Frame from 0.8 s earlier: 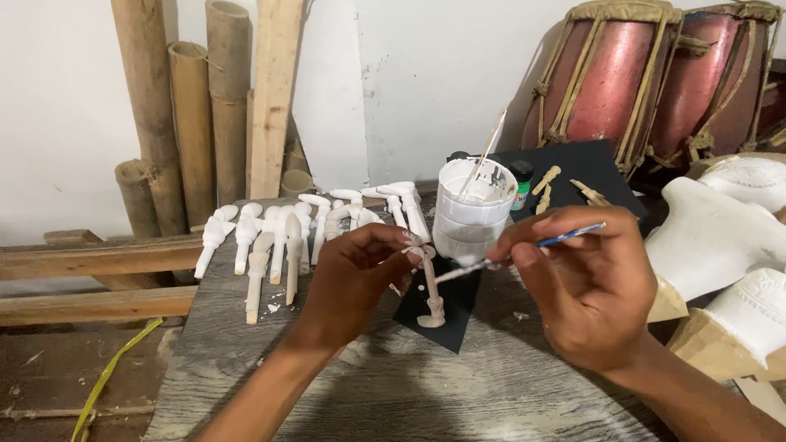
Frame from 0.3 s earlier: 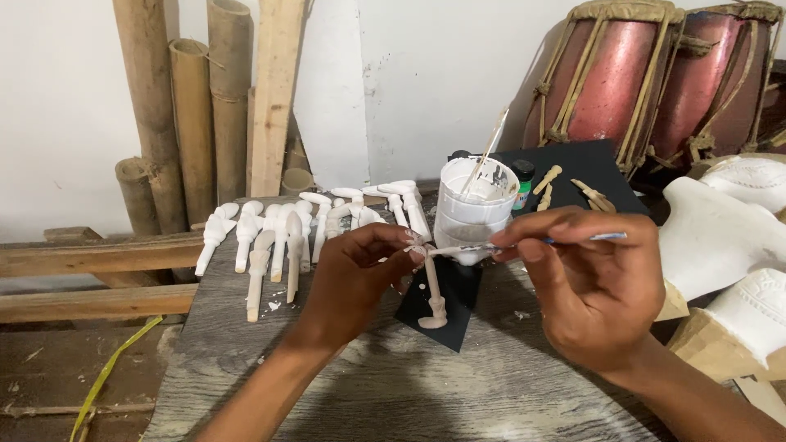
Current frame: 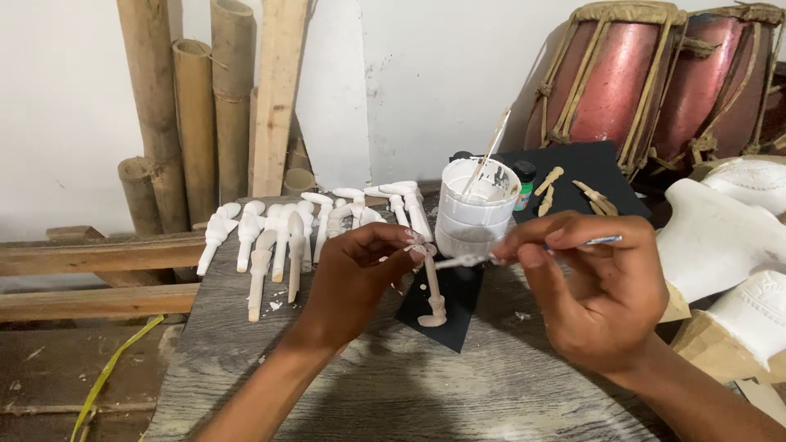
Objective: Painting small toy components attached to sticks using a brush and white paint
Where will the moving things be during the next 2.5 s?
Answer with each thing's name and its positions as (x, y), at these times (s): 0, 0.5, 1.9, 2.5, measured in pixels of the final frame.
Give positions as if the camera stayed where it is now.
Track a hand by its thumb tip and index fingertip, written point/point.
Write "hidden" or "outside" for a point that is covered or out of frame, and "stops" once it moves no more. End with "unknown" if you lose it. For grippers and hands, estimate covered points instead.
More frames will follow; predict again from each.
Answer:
thin blue-handled paintbrush: (528, 250) (526, 261) (568, 243) (572, 249)
small wooden toy limb on a stick: (434, 287) (429, 276) (330, 236) (332, 237)
left hand: (420, 256)/(418, 247) (414, 247)/(411, 241) (312, 276)/(315, 261) (323, 284)/(323, 271)
right hand: (535, 250)/(566, 247) (532, 261)/(562, 256) (564, 235)/(589, 233) (566, 244)/(592, 245)

